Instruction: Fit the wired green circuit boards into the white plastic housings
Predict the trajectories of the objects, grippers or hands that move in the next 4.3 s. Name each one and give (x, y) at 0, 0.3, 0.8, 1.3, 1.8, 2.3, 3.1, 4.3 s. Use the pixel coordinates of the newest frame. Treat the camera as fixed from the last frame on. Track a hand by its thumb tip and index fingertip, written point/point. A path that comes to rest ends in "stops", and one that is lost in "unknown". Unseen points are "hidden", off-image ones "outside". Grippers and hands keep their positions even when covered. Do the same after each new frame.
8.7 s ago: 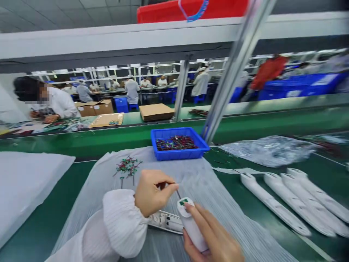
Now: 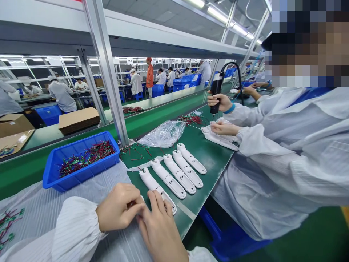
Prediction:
white plastic housing with green board: hidden (145, 218) (145, 218) (145, 218) (145, 218) (145, 218) (149, 219) (172, 204)
white plastic housing with green board: (156, 188) (156, 188) (156, 188) (156, 188) (156, 188) (151, 188) hidden (177, 171)
white plastic housing: (168, 179) (168, 179) (168, 179) (168, 179) (168, 179) (168, 179) (168, 179) (181, 162)
white plastic housing: (179, 174) (179, 174) (179, 174) (179, 174) (179, 174) (179, 174) (179, 174) (192, 161)
white plastic housing: (188, 170) (188, 170) (188, 170) (188, 170) (188, 170) (188, 170) (188, 170) (200, 159)
white plastic housing: (192, 159) (192, 159) (192, 159) (192, 159) (192, 159) (192, 159) (192, 159) (202, 153)
left hand: (144, 199)/(138, 211) (143, 160)/(143, 163) (149, 162)/(155, 160) (150, 156)/(150, 158) (147, 160)/(147, 165) (137, 173)/(140, 175) (145, 187)/(144, 191) (167, 196)/(175, 197)
right hand: (142, 211)/(137, 198) (150, 211)/(149, 185) (153, 172)/(155, 158) (158, 171)/(154, 161) (158, 171)/(155, 160) (145, 177)/(142, 164) (145, 185)/(138, 178) (173, 172)/(164, 163)

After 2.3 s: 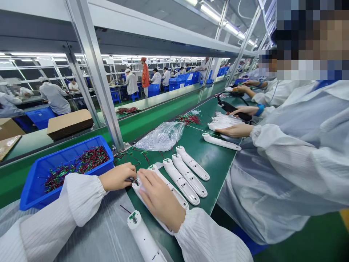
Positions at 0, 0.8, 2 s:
white plastic housing with green board: (145, 239) (147, 246) (173, 219)
white plastic housing with green board: (148, 202) hidden (178, 179)
white plastic housing: (170, 188) (170, 188) (181, 169)
white plastic housing: (182, 182) (182, 182) (193, 167)
white plastic housing: (190, 175) (190, 175) (201, 164)
white plastic housing: (193, 163) (193, 163) (203, 157)
left hand: (133, 183)/(136, 184) (141, 207)/(141, 212) (167, 212)/(176, 212)
right hand: (142, 189)/(138, 173) (142, 198)/(133, 190) (173, 180)/(163, 170)

